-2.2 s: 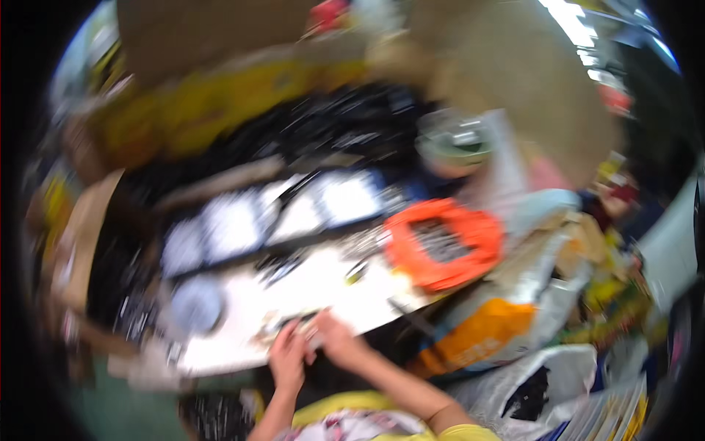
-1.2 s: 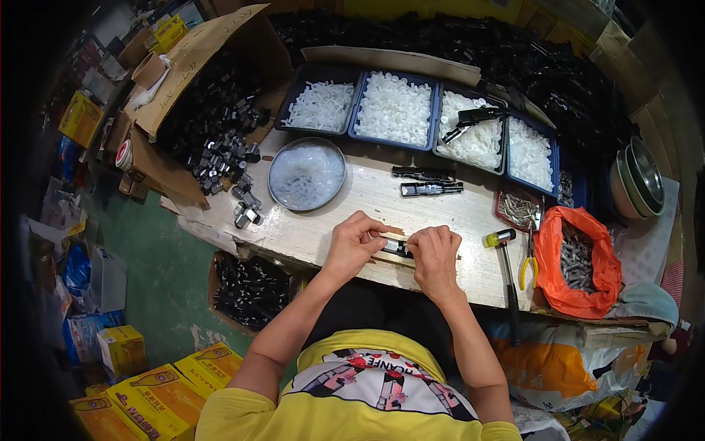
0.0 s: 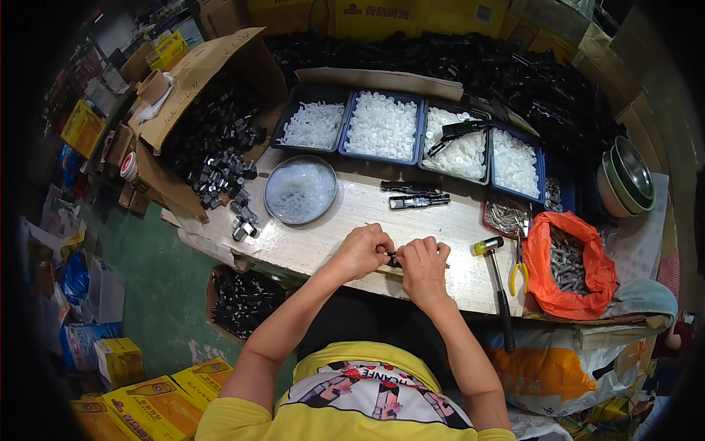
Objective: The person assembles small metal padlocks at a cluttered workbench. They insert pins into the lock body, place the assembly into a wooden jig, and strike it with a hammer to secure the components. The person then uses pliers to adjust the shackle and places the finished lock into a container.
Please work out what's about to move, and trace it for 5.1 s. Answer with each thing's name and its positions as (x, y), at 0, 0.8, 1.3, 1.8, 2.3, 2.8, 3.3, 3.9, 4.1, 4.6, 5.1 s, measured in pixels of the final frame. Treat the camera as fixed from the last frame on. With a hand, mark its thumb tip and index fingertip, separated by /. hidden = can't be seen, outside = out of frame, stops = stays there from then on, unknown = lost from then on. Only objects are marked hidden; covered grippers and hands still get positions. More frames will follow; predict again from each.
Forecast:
black lock body: (393, 260) (390, 259) (398, 261) (424, 265) (424, 265) (424, 265) (424, 265) (424, 265) (424, 265) (410, 263) (399, 260)
small white plastic roller: hidden hidden hidden hidden hidden hidden (411, 262) (417, 274) (411, 277) (406, 270) hidden
left hand: (386, 259)/(388, 253) (385, 259)/(390, 252) (388, 260)/(386, 254) (466, 160)/(460, 157) (462, 149)/(461, 146) (430, 232)/(432, 227) (404, 263)/(407, 256) (410, 274)/(415, 270) (404, 277)/(408, 272) (401, 273)/(404, 269) (386, 260)/(392, 250)
right hand: (402, 258)/(401, 256) (406, 259)/(402, 253) (403, 260)/(404, 258) (498, 228)/(500, 224) (499, 223)/(496, 222) (495, 221)/(496, 217) (502, 220)/(499, 216) (460, 256)/(461, 249) (428, 270)/(430, 264) (418, 270)/(415, 262) (414, 271)/(415, 267)

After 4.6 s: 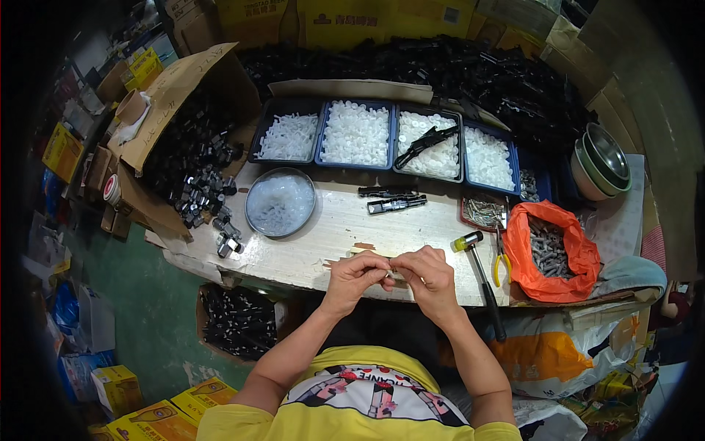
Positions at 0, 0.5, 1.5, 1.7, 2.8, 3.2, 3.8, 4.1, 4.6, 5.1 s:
small white plastic roller: hidden hidden hidden hidden (406, 237) (401, 253) (399, 259) (399, 261) hidden hidden
left hand: (384, 275)/(387, 272) (369, 265)/(374, 254) (435, 228)/(432, 220) (479, 179)/(473, 177) (398, 235)/(405, 228) (394, 254)/(400, 247) (390, 260)/(394, 254) (389, 263)/(395, 256) (375, 262)/(377, 254) (377, 272)/(380, 265)
right hand: (401, 271)/(397, 264) (397, 272)/(397, 269) (453, 258)/(452, 255) (465, 253)/(465, 252) (452, 232)/(451, 230) (419, 244)/(414, 242) (407, 255)/(402, 253) (403, 257)/(402, 254) (401, 267)/(402, 264) (395, 267)/(396, 265)

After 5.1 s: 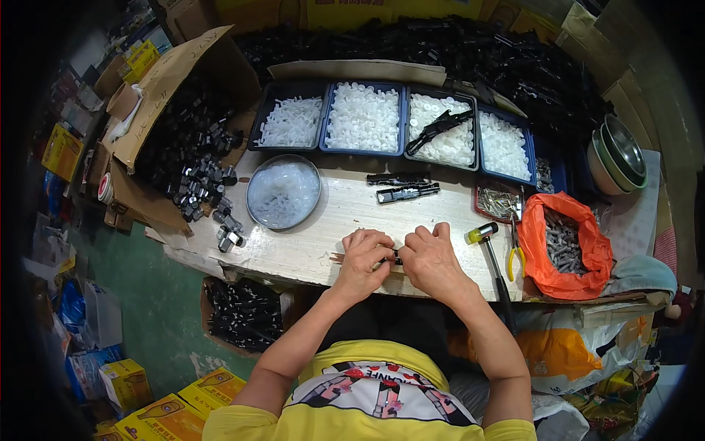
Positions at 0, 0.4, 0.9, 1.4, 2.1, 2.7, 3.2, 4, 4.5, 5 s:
left hand: (388, 264)/(391, 257) (389, 264)/(391, 256) (395, 263)/(396, 256) (375, 221)/(371, 218) (288, 118)/(285, 112) (286, 121)/(286, 115) (283, 106)/(284, 106) (277, 123)/(276, 115) (257, 184)/(258, 177) (271, 206)/(271, 201)
right hand: (407, 260)/(408, 257) (406, 254)/(406, 252) (497, 257)/(501, 255) (555, 258)/(563, 246) (552, 249)/(558, 245) (548, 245)/(552, 249) (547, 251)/(556, 247) (549, 247)/(555, 244) (543, 246)/(543, 237) (476, 253)/(476, 243)

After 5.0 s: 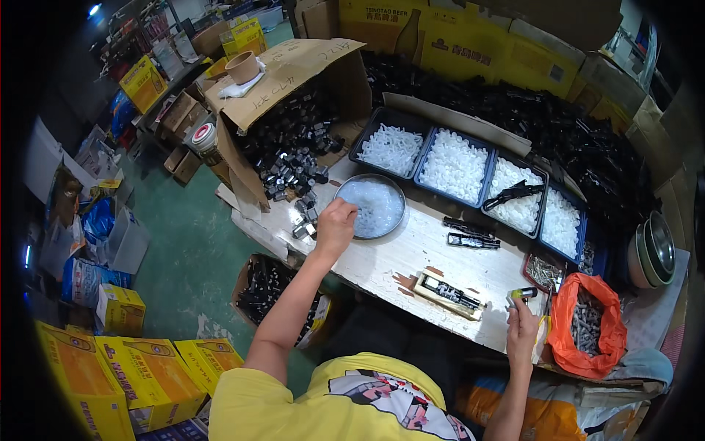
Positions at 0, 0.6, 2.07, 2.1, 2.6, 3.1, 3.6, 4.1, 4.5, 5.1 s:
black lock cover: (473, 241) (473, 241) (473, 241) (473, 241) (473, 241) (473, 241) (473, 241) (463, 241) (505, 257) (500, 283)
grey metal latch piece: (511, 301) (502, 308) (474, 308) (474, 308) (466, 304) (463, 303) hidden hidden hidden hidden
left hand: (353, 213)/(355, 209) (354, 200)/(357, 195) (444, 295)/(450, 281) (445, 298)/(451, 283) (446, 298)/(453, 283) (444, 298)/(446, 296) (429, 294)/(425, 290) (429, 285)/(426, 281) stops
right hand: (513, 310)/(515, 301) (505, 316)/(506, 308) (482, 310)/(483, 311) (482, 311)/(482, 311) (474, 308)/(475, 309) (472, 303)/(477, 306) (458, 297)/(461, 291) (452, 241)/(456, 240) (499, 246)/(497, 244) (490, 273)/(486, 273)

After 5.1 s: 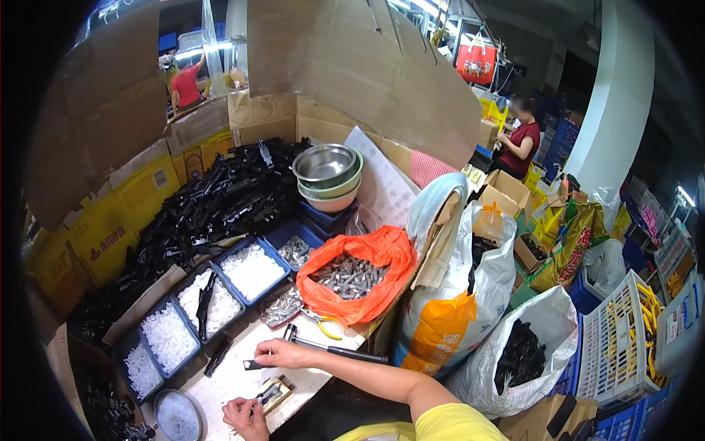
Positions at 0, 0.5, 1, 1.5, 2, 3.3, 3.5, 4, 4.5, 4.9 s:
black lock body: (267, 395) (266, 395) (267, 395) (266, 392) (249, 407) (255, 407) stops
black lock cover: (260, 363) (260, 356) (263, 368) (270, 353) (245, 391) (246, 406) (253, 401) stops
yellow-faced hammer: (331, 349) (331, 349) (331, 349) (331, 349) (331, 349) (331, 349) (303, 337) (314, 342) (303, 378) (305, 381)
left hand: (255, 406)/(253, 407) (252, 406)/(249, 402) (261, 409)/(256, 406) (268, 404)/(256, 396) (247, 421)/(237, 409) (255, 418)/(244, 404) (264, 412)/(254, 401) (257, 415)/(259, 402) (257, 420)/(264, 402) (259, 415)/(264, 400)
right hand: (256, 362)/(258, 362) (258, 363)/(257, 355) (265, 375)/(257, 363) (288, 356)/(278, 346) (273, 388)/(256, 380) (271, 372)/(259, 361) (299, 343)/(292, 330) (309, 346)/(303, 340) (281, 386)/(275, 377) (277, 391)/(284, 385)

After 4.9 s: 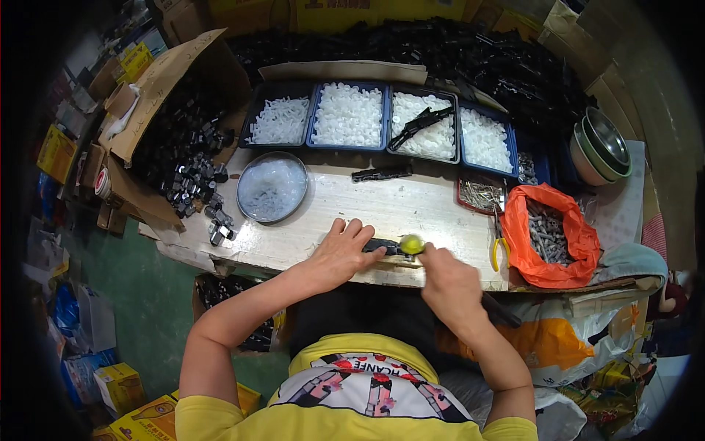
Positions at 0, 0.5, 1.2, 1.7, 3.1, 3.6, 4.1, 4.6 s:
black lock body: (382, 249) (374, 248) (365, 248) (397, 251) (358, 263) (335, 304) hidden hidden
black lock cover: (383, 245) (373, 244) (365, 244) (399, 248) (358, 260) (334, 304) hidden hidden
yellow-faced hammer: (454, 278) (431, 264) (412, 250) (463, 262) (458, 254) stops
yellow-handled pliers: (499, 243) (499, 243) (499, 243) (499, 243) (401, 278) (390, 292) (439, 274) (444, 275)
left hand: (363, 256)/(383, 250) (357, 249)/(377, 219) (339, 266)/(326, 234) (385, 260)/(392, 238) (370, 263)/(368, 252) (350, 303)/(356, 302) (248, 296)/(242, 283) (253, 292)/(241, 278)
right hand: (419, 259)/(430, 260) (393, 246)/(404, 249) (373, 232)/(384, 237) (443, 236)/(448, 238) (395, 288)/(402, 278) (389, 302)/(389, 289) (429, 283)/(435, 277) (435, 286)/(444, 276)

